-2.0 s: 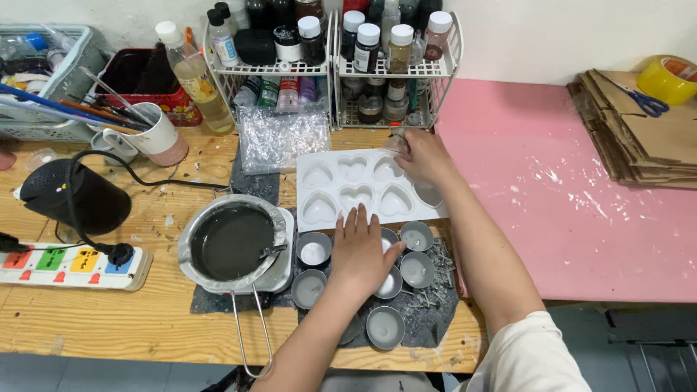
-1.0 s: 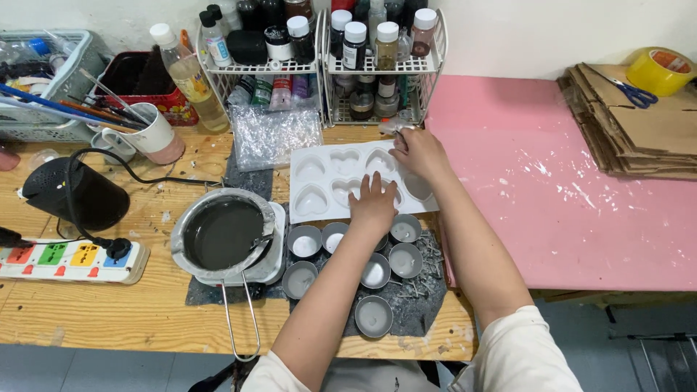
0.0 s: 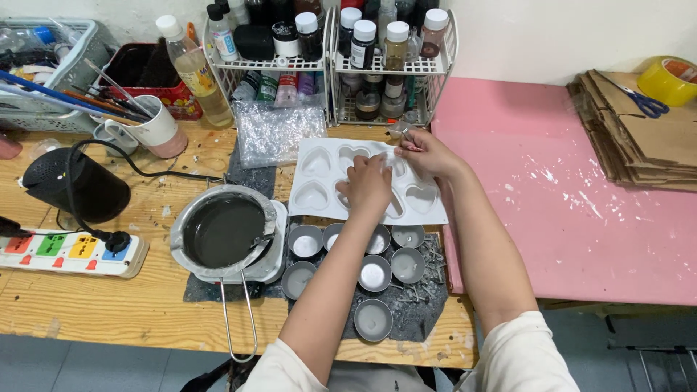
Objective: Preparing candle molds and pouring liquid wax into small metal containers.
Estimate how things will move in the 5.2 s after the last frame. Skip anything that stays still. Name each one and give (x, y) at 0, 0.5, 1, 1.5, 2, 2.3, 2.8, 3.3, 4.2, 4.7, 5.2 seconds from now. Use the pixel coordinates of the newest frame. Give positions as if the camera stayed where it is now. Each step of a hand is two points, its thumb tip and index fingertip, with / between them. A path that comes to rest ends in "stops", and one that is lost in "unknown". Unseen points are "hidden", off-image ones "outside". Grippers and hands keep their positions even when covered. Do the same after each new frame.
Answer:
metal tweezers: (407, 137) (411, 132) (414, 131) (416, 131) (415, 129) (415, 128) (411, 130) (418, 144) (404, 251) (382, 261) (396, 230)
left hand: (389, 172)/(382, 158) (393, 169)/(379, 154) (397, 166)/(391, 149) (389, 167)/(394, 164) (389, 164)/(386, 167) (368, 174)/(363, 178) (235, 216)/(219, 229) (263, 222)/(251, 208) (348, 283)/(353, 254) (352, 287)/(353, 251) (355, 233)/(354, 211)
right hand: (394, 152)/(414, 151) (394, 148)/(415, 146) (395, 146)/(417, 144) (396, 146)/(417, 145) (393, 146)/(412, 144) (396, 147)/(403, 142) (396, 140)/(402, 141) (425, 111)/(426, 126) (404, 255)/(404, 245) (379, 267)/(377, 259) (384, 235)/(384, 232)

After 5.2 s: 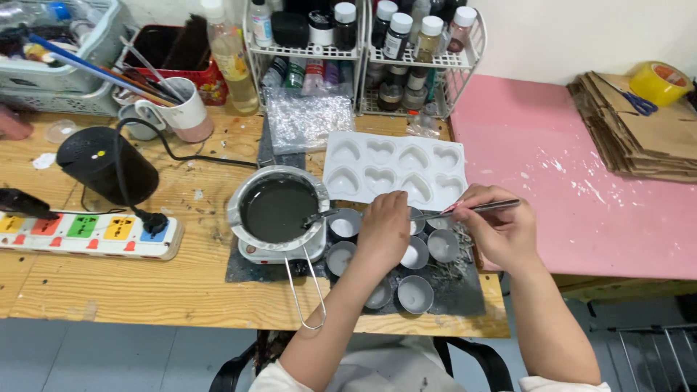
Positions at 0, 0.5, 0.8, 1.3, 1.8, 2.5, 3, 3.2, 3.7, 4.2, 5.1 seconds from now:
metal tweezers: (468, 209) (337, 174) (376, 153) (480, 158) (482, 160) (432, 179) (428, 177) (434, 174) (394, 168) (435, 150) (433, 174)
left hand: (408, 216)/(405, 195) (425, 224)/(405, 200) stops
right hand: (455, 214)/(456, 211) (334, 183)/(333, 176) (374, 156)/(374, 149) (459, 170)/(480, 174) (500, 143)/(478, 152) (428, 183)/(432, 174) (420, 182)/(424, 175) (433, 173)/(432, 175) (400, 156)/(399, 160) (427, 156)/(427, 149) (430, 173)/(429, 176)

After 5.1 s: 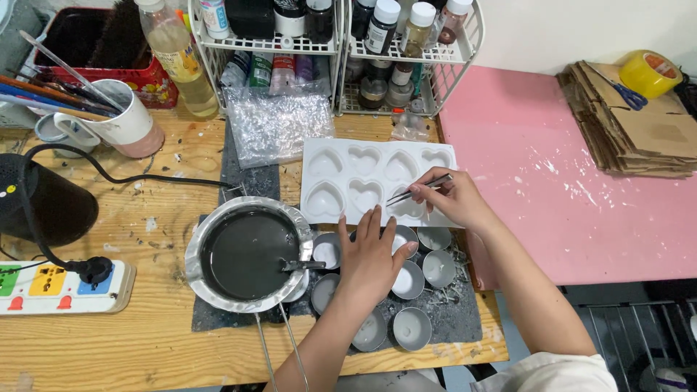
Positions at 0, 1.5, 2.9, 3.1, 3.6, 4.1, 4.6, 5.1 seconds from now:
metal tweezers: (419, 188) (451, 198) (332, 222) (346, 214) (452, 185) (443, 185) (443, 180) (427, 172)
right hand: (416, 188)/(415, 189) (443, 203)/(446, 195) (328, 225)/(328, 218) (346, 220)/(340, 211) (448, 187)/(450, 182) (443, 185)/(442, 182) (445, 177)/(442, 178) (423, 167)/(424, 172)

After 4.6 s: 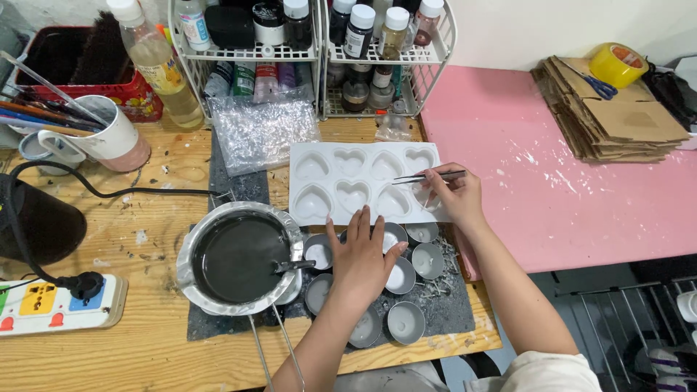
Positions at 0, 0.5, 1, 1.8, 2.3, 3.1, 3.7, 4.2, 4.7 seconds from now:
metal tweezers: (428, 176) (412, 169) (424, 164) (410, 187) (414, 185) (435, 177) (319, 217) (399, 165) (381, 180)
left hand: (402, 245)/(379, 218) (404, 245)/(378, 217) (404, 244)/(378, 217) (403, 242)/(376, 218) (399, 233)/(381, 212) (377, 231)/(373, 212) (390, 241)/(375, 207) (397, 246)/(374, 218) (398, 245)/(374, 216)
right hand: (430, 173)/(427, 175) (408, 165)/(410, 169) (427, 156)/(424, 162) (409, 188)/(411, 184) (414, 182)/(410, 183) (437, 172)/(428, 178) (315, 222)/(309, 217) (397, 161)/(396, 160) (374, 180)/(378, 178)

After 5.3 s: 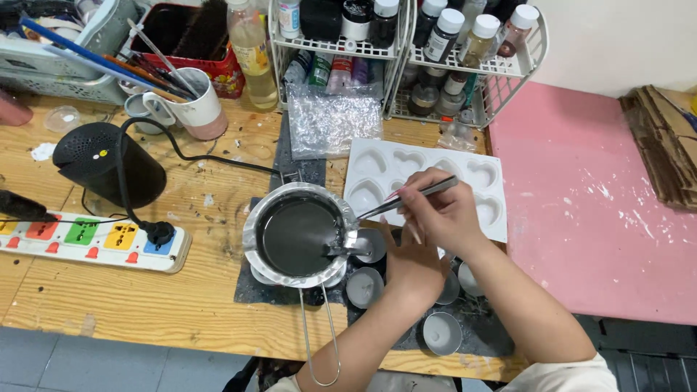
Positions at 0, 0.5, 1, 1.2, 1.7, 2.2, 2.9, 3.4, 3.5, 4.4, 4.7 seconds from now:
metal tweezers: (406, 198) (425, 188) (445, 159) (438, 180) (433, 176) (403, 186) (398, 174) (451, 172) (446, 187) (424, 187) (429, 186)
left hand: (446, 257)/(427, 218) (446, 259)/(424, 225) (447, 258)/(425, 226) (448, 257)/(426, 225) (447, 245)/(418, 213) (435, 239)/(398, 211) (438, 240)/(399, 213) (435, 237)/(400, 214) stops
right hand: (407, 192)/(406, 196) (426, 189)/(425, 183) (443, 156)/(440, 155) (435, 180)/(434, 180) (435, 174)/(432, 170) (403, 189)/(397, 181) (404, 167)/(397, 170) (454, 165)/(447, 172) (444, 186)/(440, 183) (424, 183)/(423, 187) (434, 181)/(426, 185)

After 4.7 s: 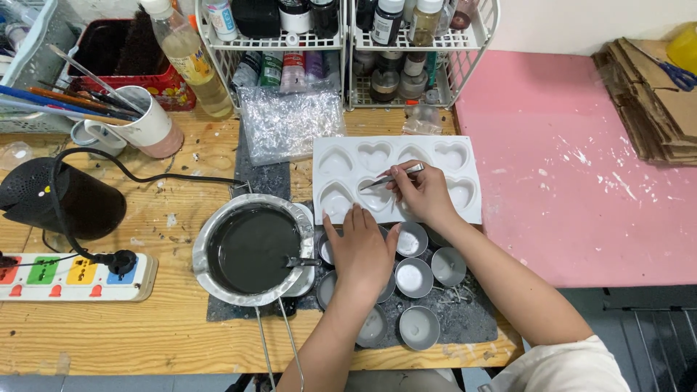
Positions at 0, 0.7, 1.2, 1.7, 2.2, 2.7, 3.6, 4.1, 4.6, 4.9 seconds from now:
metal tweezers: (391, 176) (389, 182) (397, 183) (393, 185) (316, 225) (406, 184) (337, 235) (317, 220) (451, 163) (435, 195)
left hand: (396, 228)/(361, 211) (396, 228)/(361, 211) (395, 228)/(361, 211) (396, 228)/(361, 210) (399, 228)/(382, 200) (415, 241)/(379, 213) (433, 261)/(416, 245) (436, 262)/(403, 214) (426, 251)/(394, 217) (421, 247)/(391, 218)
right hand: (394, 171)/(388, 176) (389, 181)/(384, 174) (396, 183)/(396, 177) (394, 183)/(390, 181) (316, 229)/(309, 221) (418, 181)/(406, 176) (335, 244)/(338, 238) (318, 229)/(309, 220) (454, 158)/(451, 157) (434, 197)/(433, 190)

